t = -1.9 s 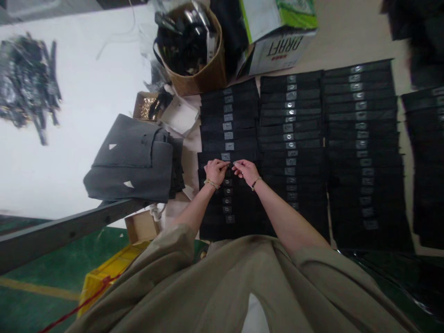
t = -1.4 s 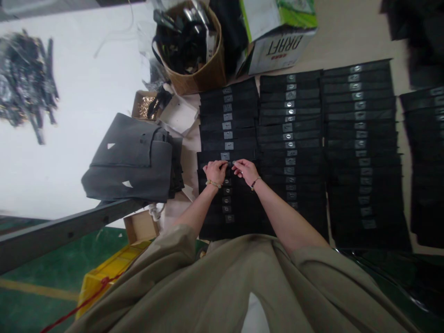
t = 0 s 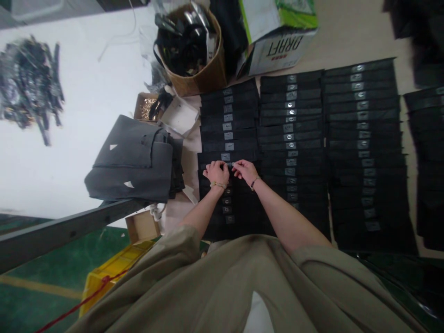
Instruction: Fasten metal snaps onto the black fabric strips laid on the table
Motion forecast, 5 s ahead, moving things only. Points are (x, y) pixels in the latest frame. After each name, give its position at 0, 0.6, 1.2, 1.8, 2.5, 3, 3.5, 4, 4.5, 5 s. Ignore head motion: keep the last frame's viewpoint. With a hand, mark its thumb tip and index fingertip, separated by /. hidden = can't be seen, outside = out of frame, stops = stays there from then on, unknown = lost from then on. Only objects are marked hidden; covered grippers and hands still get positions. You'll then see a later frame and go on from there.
silver metal snap: hidden (230, 159) (227, 155) (224, 154) (231, 147) stops
left hand: (225, 164)/(225, 165) (229, 161)/(229, 159) (226, 157)/(226, 155) (224, 154)/(224, 151) (230, 147)/(231, 145) (219, 157)/(221, 152) (221, 156)/(222, 154) (224, 155)/(226, 155) (224, 155)/(225, 154) (233, 164)/(236, 161)

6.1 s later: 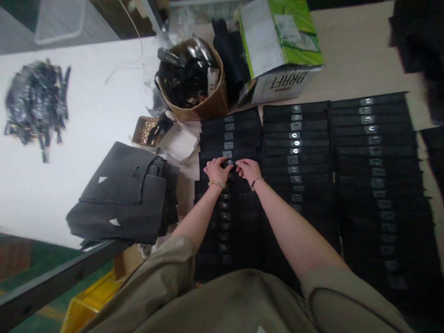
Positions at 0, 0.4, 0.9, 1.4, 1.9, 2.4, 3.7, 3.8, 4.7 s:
silver metal snap: hidden hidden hidden hidden (235, 160) (227, 153) stops
left hand: (231, 165)/(227, 160) (229, 164)/(229, 160) (228, 164)/(229, 160) (227, 165)/(227, 158) (235, 162)/(235, 159) (228, 155)/(228, 152) (228, 146)/(228, 143) stops

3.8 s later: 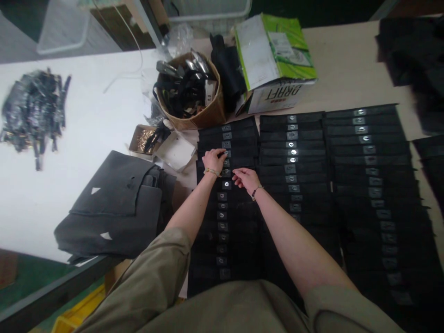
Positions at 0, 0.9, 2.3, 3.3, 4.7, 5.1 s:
silver metal snap: hidden hidden hidden hidden (237, 161) (228, 127)
left hand: (226, 154)/(225, 151) (225, 154)/(226, 152) (226, 146)/(226, 138) (227, 136)/(227, 133) (236, 160)/(238, 157) (226, 129)/(228, 124)

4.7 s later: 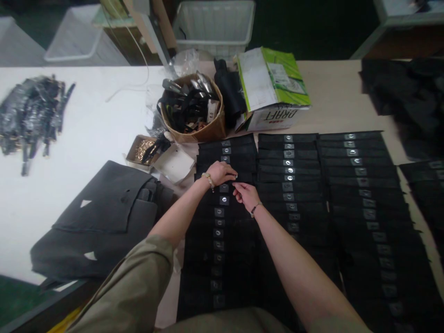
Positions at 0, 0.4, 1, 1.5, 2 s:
silver metal snap: (235, 176) (227, 142) stops
left hand: (234, 175)/(236, 172) (226, 144)/(227, 139) stops

